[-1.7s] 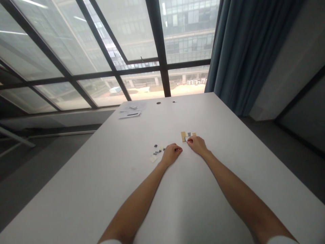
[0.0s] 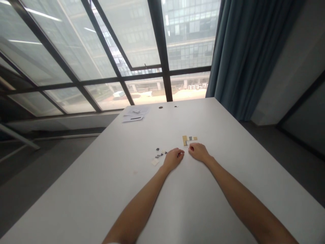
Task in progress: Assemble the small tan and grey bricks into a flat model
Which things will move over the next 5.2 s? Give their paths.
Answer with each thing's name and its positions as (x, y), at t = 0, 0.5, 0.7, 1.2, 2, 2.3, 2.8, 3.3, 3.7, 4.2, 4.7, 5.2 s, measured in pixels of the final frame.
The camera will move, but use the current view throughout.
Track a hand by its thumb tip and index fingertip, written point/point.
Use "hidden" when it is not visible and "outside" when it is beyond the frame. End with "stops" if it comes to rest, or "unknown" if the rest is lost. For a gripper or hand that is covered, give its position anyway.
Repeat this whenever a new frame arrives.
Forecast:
cream flat brick plate: (155, 163) (155, 163) (155, 163) (147, 164) (154, 162) (174, 154) (186, 155) stops
left hand: (182, 154)/(184, 154) (182, 154)/(184, 154) (183, 155)/(185, 155) (155, 165)/(151, 159) (156, 163)/(153, 161) (176, 155)/(173, 152) (186, 157)/(185, 152) (185, 157)/(185, 152) (186, 158)/(185, 152) (185, 156)/(186, 151) (185, 154)/(186, 151) (184, 153)/(186, 152)
right hand: (191, 148)/(192, 151) (190, 149)/(191, 151) (190, 149)/(192, 151) (190, 149)/(192, 152) (190, 149)/(192, 153) (187, 154)/(184, 150) (189, 157)/(186, 154) (188, 157)/(187, 154) (189, 157)/(187, 154) (188, 156)/(187, 154) (188, 155)/(189, 153) (188, 153)/(190, 152)

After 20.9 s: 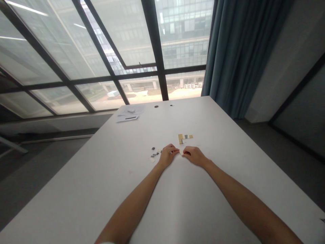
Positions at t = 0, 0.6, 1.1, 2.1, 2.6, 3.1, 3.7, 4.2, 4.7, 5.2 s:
left hand: (179, 151)/(180, 151) (180, 152)/(182, 151) (179, 152)/(181, 152) (181, 152)/(180, 149) (181, 150)/(180, 148) (181, 150)/(180, 148) (181, 150)/(180, 148) (178, 149)/(179, 151) (171, 162)/(173, 159) (154, 164)/(151, 162)
right hand: (183, 155)/(184, 155) (183, 154)/(185, 154) (183, 154)/(185, 153) (184, 151)/(184, 150) (183, 150)/(184, 149) (183, 150)/(183, 148) (183, 149)/(183, 148) (185, 149)/(184, 149) (186, 150)/(185, 152) (186, 150)/(185, 153)

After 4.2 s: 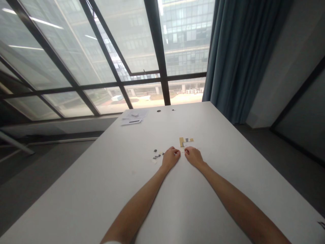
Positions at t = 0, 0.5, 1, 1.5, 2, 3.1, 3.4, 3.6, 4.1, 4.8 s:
off-white flat brick plate: (154, 161) (154, 161) (153, 163) (153, 163) (181, 153) (183, 154) (183, 154) (183, 154) (183, 152) (184, 151)
left hand: (179, 152)/(180, 153) (172, 164)/(174, 161) (156, 166)/(153, 163) (155, 164)/(153, 163) (180, 156)/(180, 152) (182, 158)/(182, 154) (182, 158)/(182, 153) (182, 157)/(182, 152) (183, 156)/(182, 151) (184, 155)/(183, 151)
right hand: (186, 151)/(185, 152) (187, 152)/(186, 155) (187, 153)/(186, 156) (187, 153)/(186, 155) (184, 156)/(181, 151) stops

